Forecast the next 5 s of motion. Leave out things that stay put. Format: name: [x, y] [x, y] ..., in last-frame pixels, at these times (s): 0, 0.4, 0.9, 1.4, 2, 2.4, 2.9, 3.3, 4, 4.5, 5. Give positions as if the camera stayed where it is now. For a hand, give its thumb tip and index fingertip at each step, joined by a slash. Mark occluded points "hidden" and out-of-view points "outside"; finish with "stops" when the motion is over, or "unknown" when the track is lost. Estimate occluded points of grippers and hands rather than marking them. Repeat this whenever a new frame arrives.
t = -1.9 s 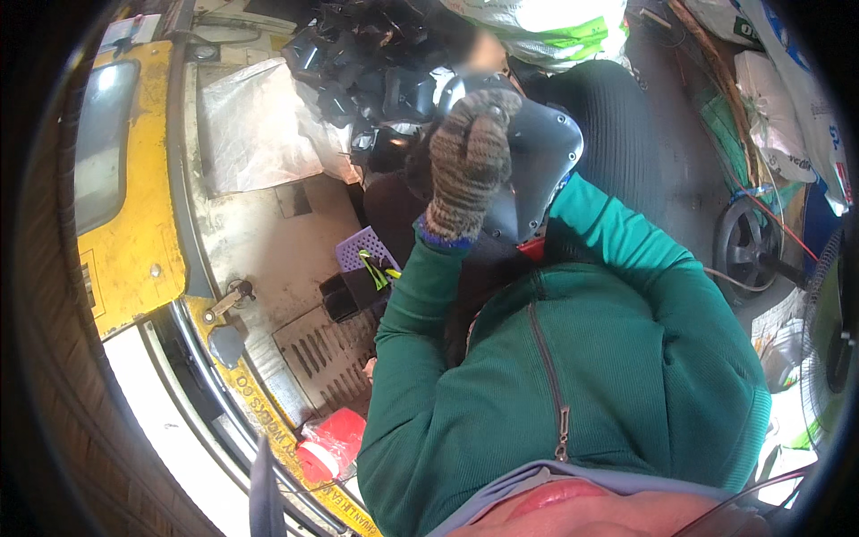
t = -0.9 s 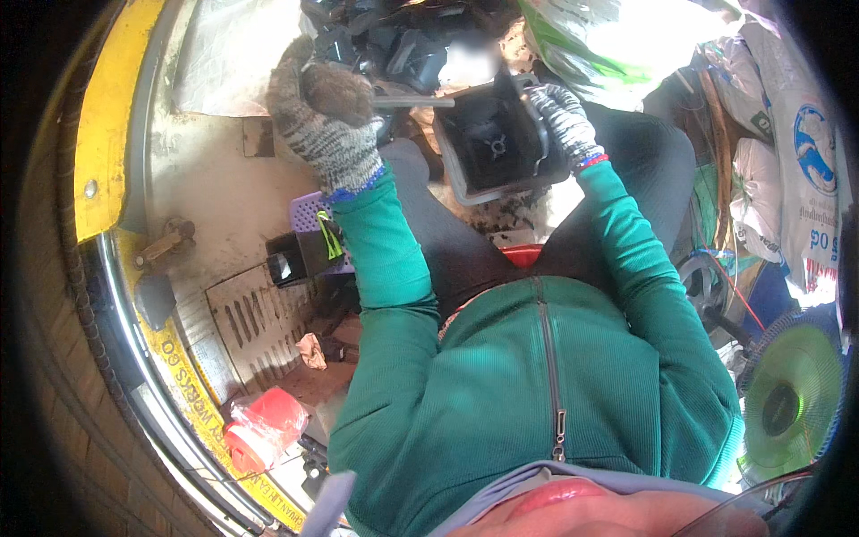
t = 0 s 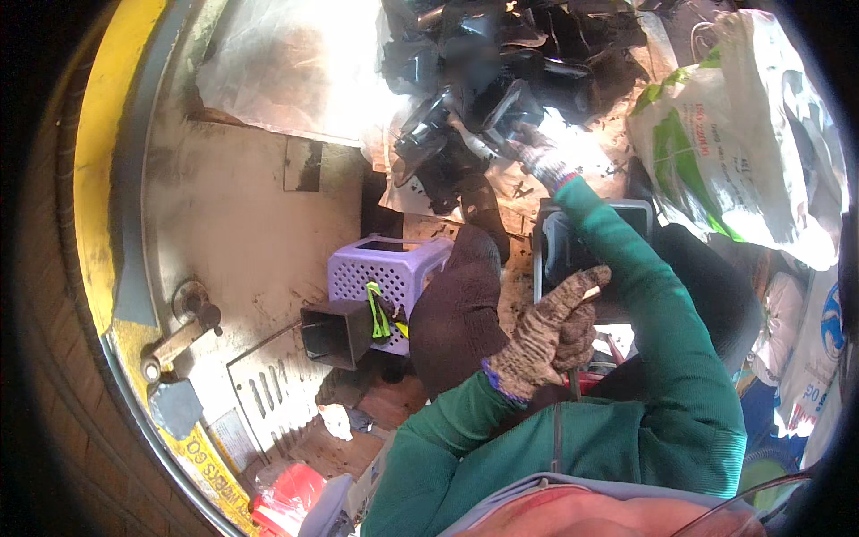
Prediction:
L-shaped metal rod: [574, 352] [556, 335] [543, 297] [622, 297] [600, 284] [572, 275] [557, 252] [568, 225] [589, 239] [600, 240] [576, 242]
black plastic speaker horn: [513, 111] [490, 108] [616, 144] [635, 279] [631, 291] [624, 274] [603, 279] [623, 257] [614, 224] [610, 219] [598, 215]
left hand: [570, 286]/[591, 273] [569, 312]/[576, 305] [542, 239]/[552, 241] [611, 313]/[623, 291] [593, 293]/[595, 266] [583, 291]/[576, 282] [569, 267]/[556, 258] [579, 243]/[569, 227] [592, 268]/[588, 258] [591, 270]/[581, 265] [581, 258]/[584, 247]
right hand: [506, 145]/[514, 129] [494, 114]/[509, 109] [637, 161]/[673, 143] [643, 287]/[639, 282] [642, 297]/[633, 294] [657, 273]/[640, 270] [640, 278]/[650, 256] [623, 281]/[650, 231] [613, 240]/[643, 210] stops

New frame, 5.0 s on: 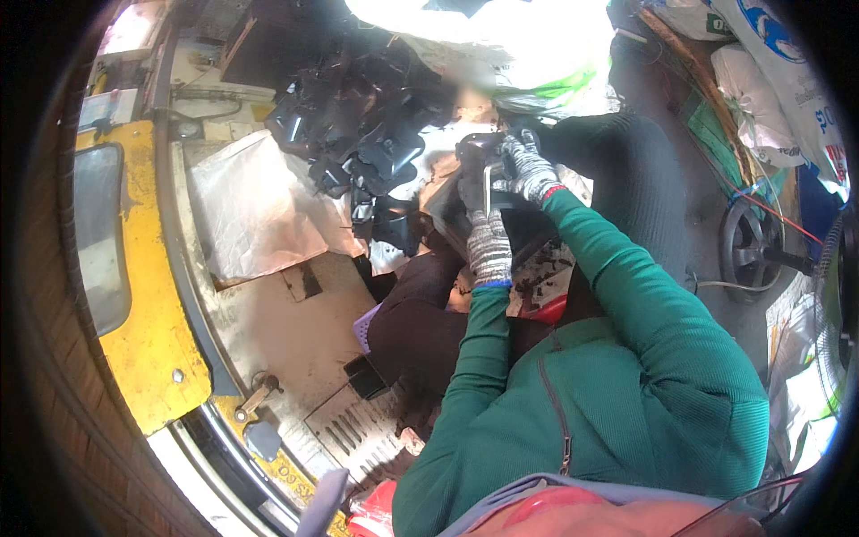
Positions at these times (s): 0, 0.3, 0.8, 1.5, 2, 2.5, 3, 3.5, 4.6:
L-shaped metal rod: [487, 199] [495, 193] [491, 199] [491, 189] [487, 184] [493, 190] [495, 185] [472, 181] [476, 180]
black plastic speaker horn: [489, 168] [502, 161] [489, 171] [493, 161] [503, 155] [492, 159] [496, 158] [501, 158] [503, 152]
left hand: [500, 207]/[498, 197] [506, 208]/[501, 211] [503, 214]/[501, 211] [496, 206]/[494, 212] [497, 203]/[497, 203] [498, 200]/[487, 204] [498, 199]/[492, 204] [484, 195]/[490, 199] [492, 191]/[492, 196]

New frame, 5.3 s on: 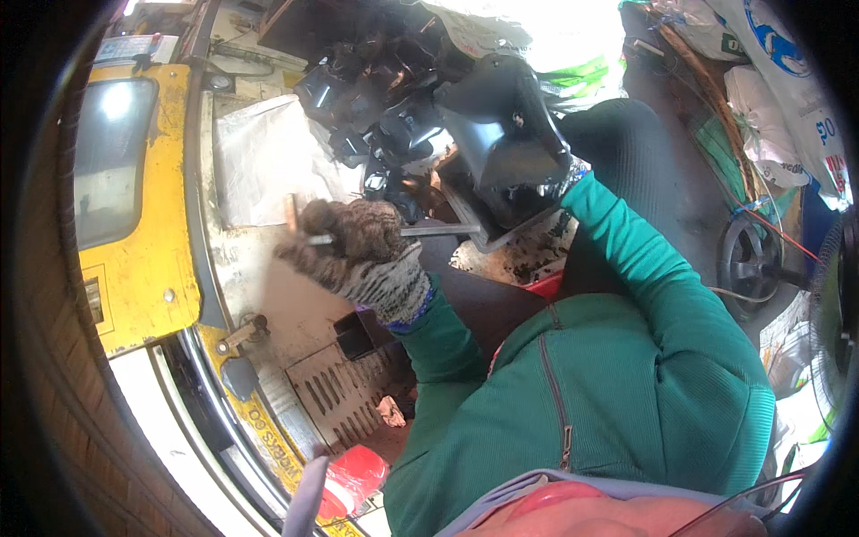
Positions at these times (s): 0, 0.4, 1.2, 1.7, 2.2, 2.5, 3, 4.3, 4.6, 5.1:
L-shaped metal rod: [392, 232] [438, 237] [443, 179] [464, 192] [496, 144] [487, 149] [482, 151] [481, 175] [492, 194] [477, 182]
left hand: [290, 256]/[320, 208] [319, 256]/[369, 207] [358, 151]/[420, 97] [489, 185]/[471, 139] [505, 154]/[485, 133] [499, 156]/[483, 131] [490, 151]/[467, 106] [484, 164]/[484, 133] [427, 177]/[431, 123] [479, 167]/[457, 127]

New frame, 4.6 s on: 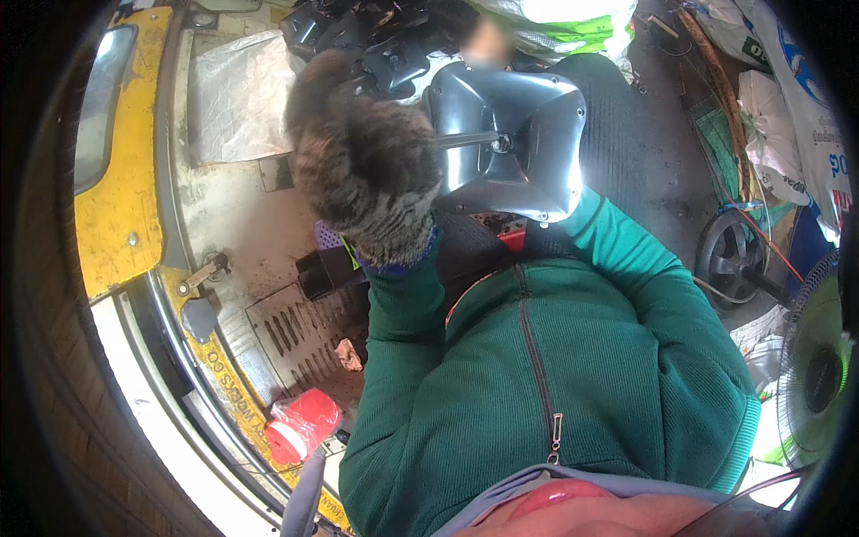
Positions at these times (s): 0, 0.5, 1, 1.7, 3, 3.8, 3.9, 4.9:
L-shaped metal rod: [432, 142] [418, 128] [433, 127] [444, 118] [372, 203] [366, 174] [372, 170] [369, 151]
black plastic speaker horn: hidden hidden hidden hidden [469, 136] [443, 132] stops
left hand: [355, 122]/[367, 62] [420, 111]/[401, 67] [444, 122]/[432, 81] [449, 82]/[460, 38] [310, 188]/[312, 174] [290, 172]/[308, 154] [297, 165]/[314, 146] [303, 139]/[308, 125]

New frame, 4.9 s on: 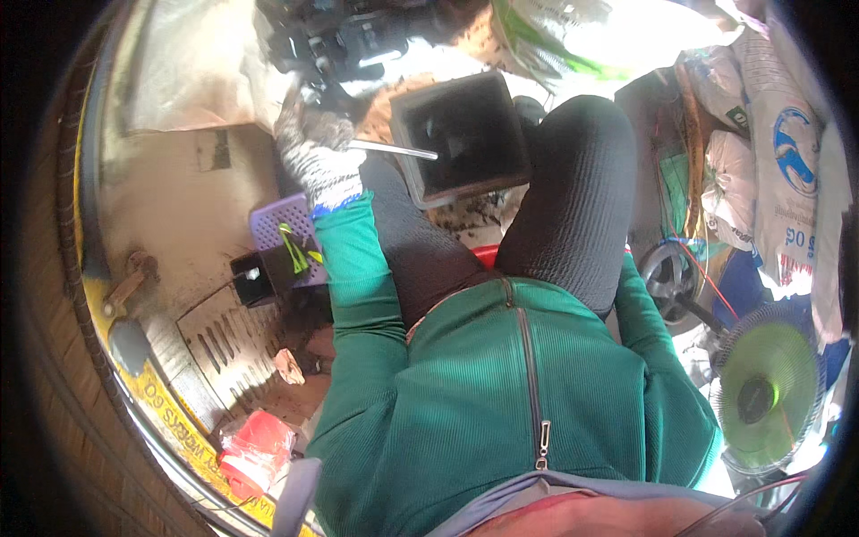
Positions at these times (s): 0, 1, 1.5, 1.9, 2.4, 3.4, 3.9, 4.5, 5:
L-shaped metal rod: [365, 145] [286, 182] [274, 165] [248, 158] [404, 268] [443, 130] [428, 113] [415, 122] [391, 138]
black plastic speaker horn: [304, 102] [304, 102] [313, 84] [331, 54] [522, 144] [481, 142] [491, 135] [494, 141] [480, 137]
left hand: [284, 113]/[292, 95] [307, 139]/[297, 139] [295, 132]/[291, 132] [301, 110]/[288, 110] [371, 187]/[383, 185] [438, 137]/[435, 104] [419, 147]/[410, 124] [432, 132]/[417, 103] [415, 147]/[406, 149]
right hand: [603, 223]/[599, 217] [601, 129]/[609, 102] [597, 127]/[604, 103] [512, 95]/[457, 96] [522, 150]/[520, 142] [490, 167]/[481, 156] [490, 143]/[480, 143] [501, 144]/[507, 134] [497, 137]/[510, 118]

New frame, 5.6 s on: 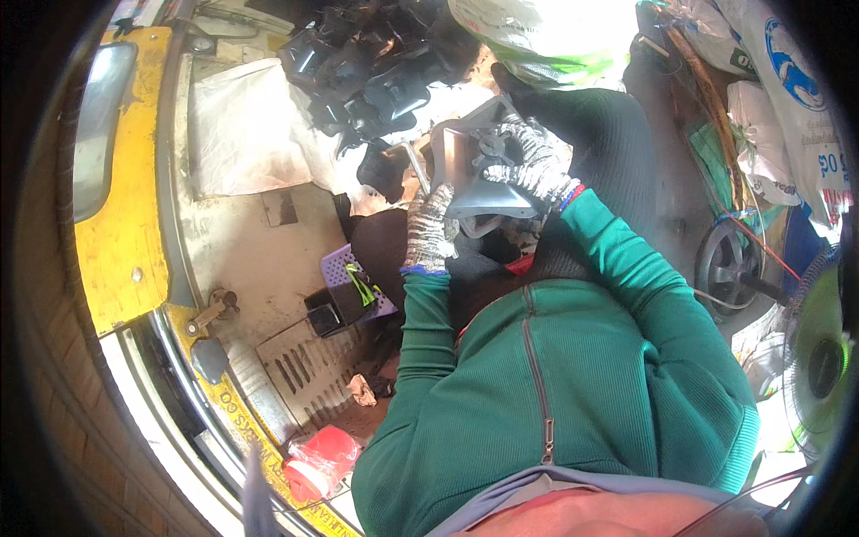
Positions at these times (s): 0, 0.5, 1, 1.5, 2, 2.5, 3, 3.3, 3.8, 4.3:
L-shaped metal rod: [421, 177] [473, 179] [475, 179] [405, 168] [417, 167] [424, 160] [434, 170] [461, 168] [483, 159] [471, 149]
black plastic speaker horn: [483, 170] [475, 161] [477, 156] [479, 161] [477, 163] [479, 154] [480, 131] [489, 128] stops
left hand: [443, 183]/[442, 183] [468, 193]/[462, 183] [472, 206]/[466, 197] [434, 194]/[426, 186] [450, 200]/[439, 182] [441, 200]/[434, 181] [448, 185]/[455, 184] [472, 187]/[473, 182] [483, 175]/[480, 169] [472, 166]/[475, 163]
right hand: [484, 176]/[492, 132] [472, 171]/[479, 131] [476, 167]/[481, 129] [480, 172]/[491, 129] [479, 173]/[491, 134] [478, 167]/[486, 130] [475, 147]/[491, 109] [488, 147]/[504, 111] stops

